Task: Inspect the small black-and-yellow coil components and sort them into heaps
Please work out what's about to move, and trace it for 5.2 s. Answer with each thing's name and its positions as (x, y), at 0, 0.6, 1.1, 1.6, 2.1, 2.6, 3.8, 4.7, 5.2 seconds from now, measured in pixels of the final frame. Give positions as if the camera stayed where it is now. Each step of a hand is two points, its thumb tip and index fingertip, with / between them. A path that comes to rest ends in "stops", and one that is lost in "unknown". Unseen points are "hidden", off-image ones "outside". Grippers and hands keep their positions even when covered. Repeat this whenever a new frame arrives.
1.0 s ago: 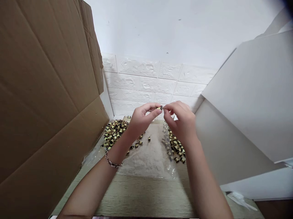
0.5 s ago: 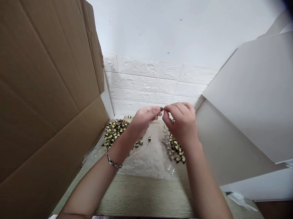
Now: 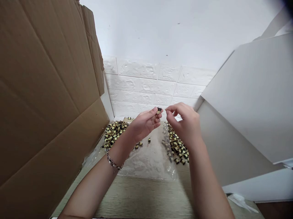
small black-and-yellow coil component: (159, 111) (161, 113) (163, 117) (161, 115) (160, 114) (158, 112) (164, 112) stops
left hand: (157, 108)/(161, 113) (159, 110)/(164, 115) (162, 115)/(165, 119) (153, 136)/(148, 137) (151, 125)/(150, 128) (161, 116)/(158, 111) (163, 110)/(168, 116) (164, 111)/(169, 113) (163, 113)/(166, 110)
right hand: (169, 112)/(166, 114) (172, 112)/(170, 114) (168, 113)/(166, 115) (155, 130)/(157, 134) (155, 122)/(155, 127) (165, 114)/(163, 116) (171, 115)/(169, 117) (170, 117)/(165, 114) (167, 119)/(163, 116)

